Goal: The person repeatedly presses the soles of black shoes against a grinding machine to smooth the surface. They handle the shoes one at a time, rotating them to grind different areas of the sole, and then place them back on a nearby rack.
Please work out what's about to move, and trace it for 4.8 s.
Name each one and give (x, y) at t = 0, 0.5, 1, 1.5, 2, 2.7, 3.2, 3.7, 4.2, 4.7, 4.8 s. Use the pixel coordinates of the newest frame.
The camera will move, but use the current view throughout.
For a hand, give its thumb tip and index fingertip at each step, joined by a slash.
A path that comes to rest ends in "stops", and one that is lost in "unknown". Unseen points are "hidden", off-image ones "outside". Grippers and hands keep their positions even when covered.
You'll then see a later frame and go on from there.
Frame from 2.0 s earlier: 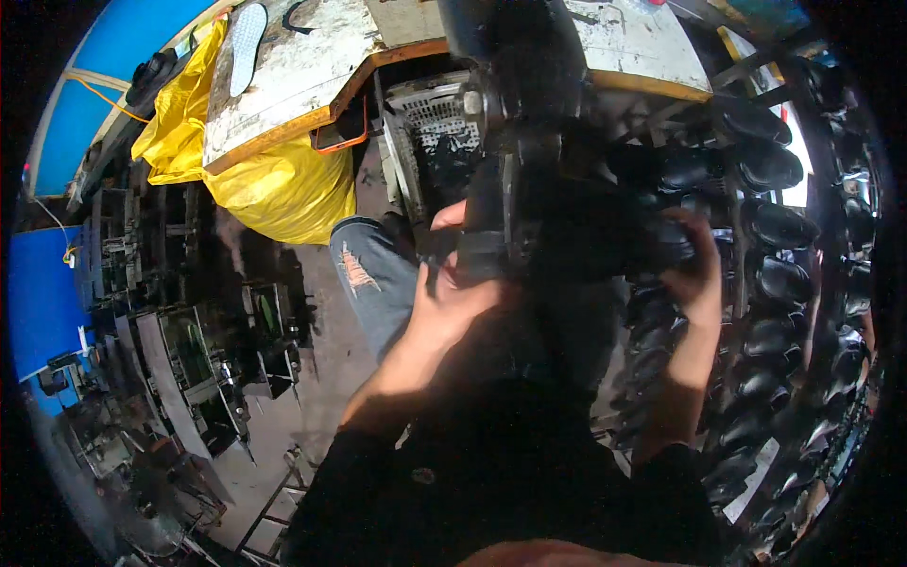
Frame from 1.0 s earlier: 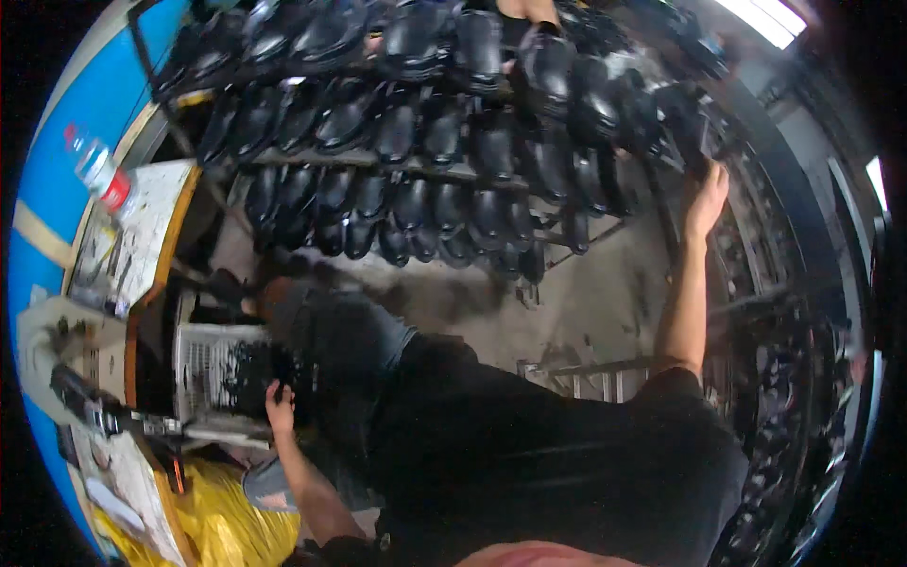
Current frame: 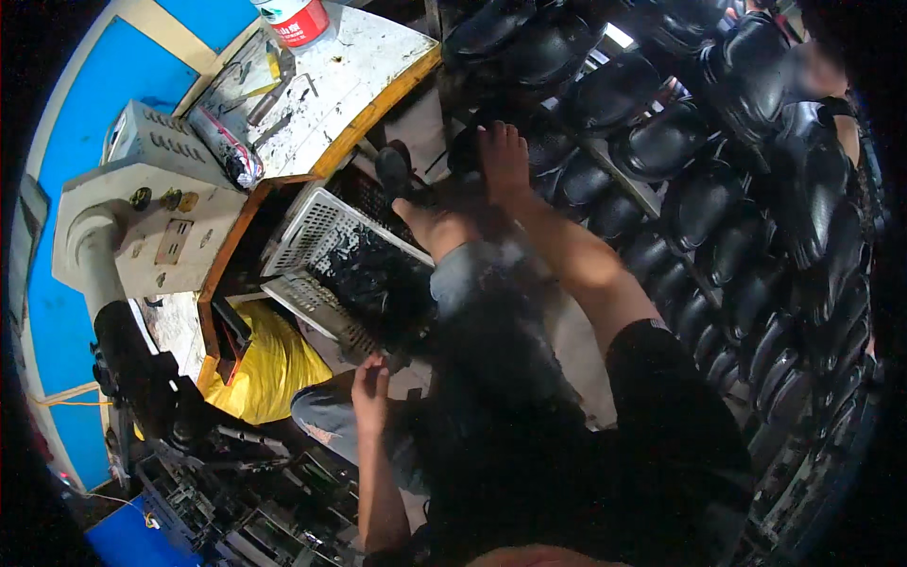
black leather shoe: (489, 135) (435, 205) (392, 339) (388, 346) (326, 381) (295, 409) (304, 413) (318, 398) (352, 362) (355, 339) (351, 335)
left hand: (386, 371)/(379, 359) (386, 355)/(362, 325) (352, 441)/(288, 373) (350, 442)/(280, 380) (314, 452)/(256, 406) (293, 459)/(226, 453) (327, 432)/(277, 406) (329, 436)/(294, 414) (332, 443)/(290, 398) (329, 436)/(289, 393) (328, 436)/(286, 397)
right hand: (486, 159)/(483, 129) (490, 220)/(495, 174) (523, 261)/(506, 224) (540, 254)/(513, 200) (393, 342)/(377, 268) (347, 417)/(316, 350) (341, 415)/(304, 373) (363, 415)/(311, 347) (416, 362)/(378, 286) (451, 306)/(405, 204) (452, 292)/(405, 186)

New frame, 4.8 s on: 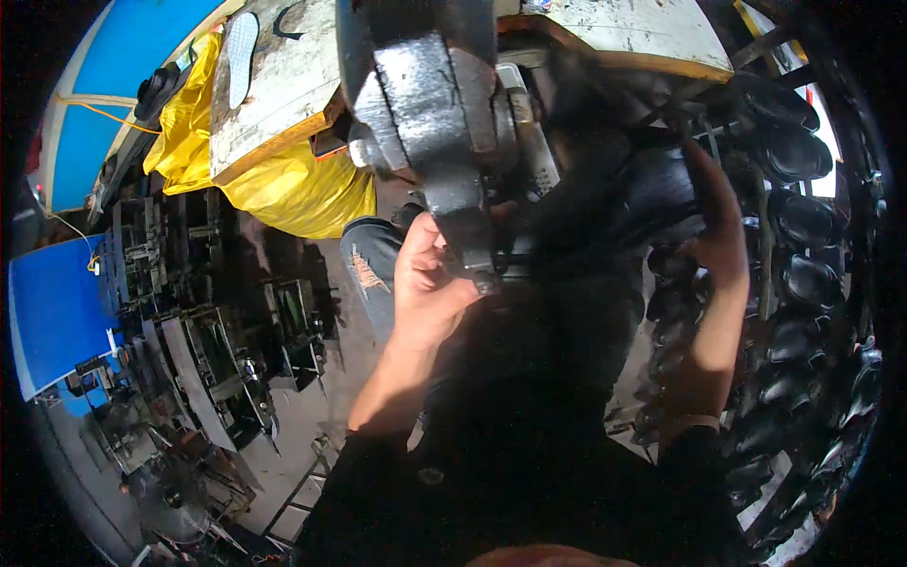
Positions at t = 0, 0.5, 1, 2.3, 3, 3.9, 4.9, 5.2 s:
black leather shoe: (588, 213) (591, 214) (502, 232) (509, 249) (613, 238) hidden hidden hidden
black leather shoe: (728, 194) (728, 194) (728, 194) (728, 194) hidden (719, 200) (607, 244) (620, 237)
left hand: (489, 293)/(460, 215) (434, 275)/(434, 212) (347, 276)/(366, 236) (504, 309)/(452, 208) (477, 278)/(452, 231) (514, 297)/(511, 266) (545, 327)/(485, 185) (508, 324)/(464, 200)
right hand: (666, 251)/(695, 149) (743, 205)/(736, 141) (614, 283)/(651, 170) (532, 295)/(550, 225) (691, 292)/(711, 224) (711, 199)/(724, 188) (712, 296)/(723, 255) (745, 280)/(755, 232)

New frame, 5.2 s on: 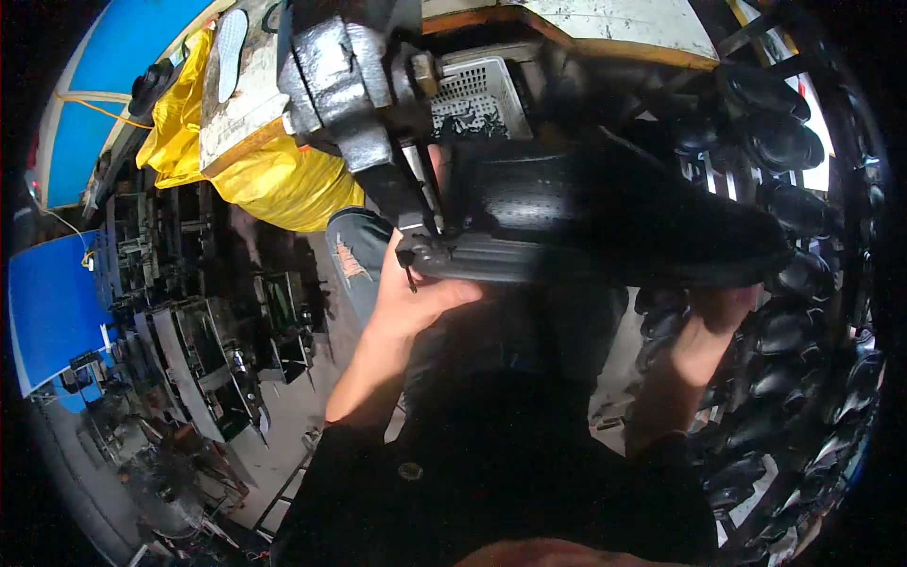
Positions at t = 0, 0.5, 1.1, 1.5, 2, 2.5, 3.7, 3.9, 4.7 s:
black leather shoe: (595, 220) (447, 211) (387, 216) (411, 225) (477, 208) (539, 197) (588, 206) (589, 202) (508, 202)
left hand: (475, 304)/(434, 183) (372, 286)/(337, 195) (362, 288)/(275, 220) (455, 262)/(442, 197) (469, 279)/(436, 205) (450, 276)/(424, 189) (464, 281)/(462, 191) (468, 283)/(454, 196) (380, 238)/(400, 197)
right hand: (729, 263)/(740, 216) (611, 244)/(643, 151) (497, 262)/(510, 181) (481, 257)/(487, 186) (512, 261)/(528, 167) (614, 241)/(635, 144) (676, 256)/(699, 158) (681, 239)/(698, 155) (625, 277)/(681, 144)

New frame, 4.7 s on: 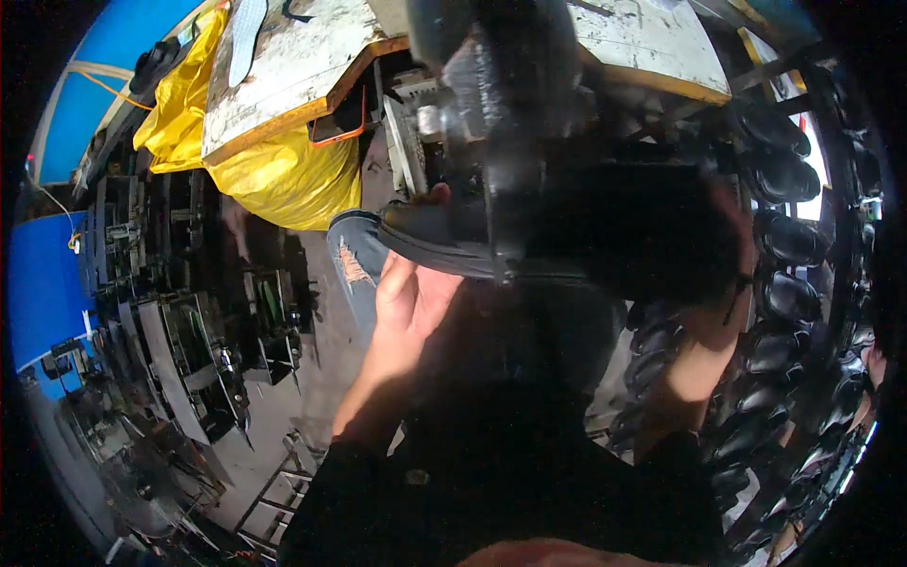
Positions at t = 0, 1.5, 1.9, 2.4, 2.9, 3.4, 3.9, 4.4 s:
black leather shoe: (567, 230) (512, 245) (524, 244) (536, 233) (533, 243) (567, 238) (549, 233) (519, 231)
left hand: (404, 248)/(424, 205) (486, 305)/(444, 205) (494, 308)/(453, 219) (517, 299)/(470, 197) (511, 302)/(469, 212) (508, 294)/(461, 211) (524, 286)/(481, 195) (515, 298)/(476, 207)
right hand: (645, 301)/(706, 184) (516, 289)/(559, 199) (562, 294)/(572, 237) (571, 285)/(580, 236) (573, 291)/(582, 236) (648, 287)/(673, 216) (605, 259)/(613, 213) (535, 274)/(545, 221)

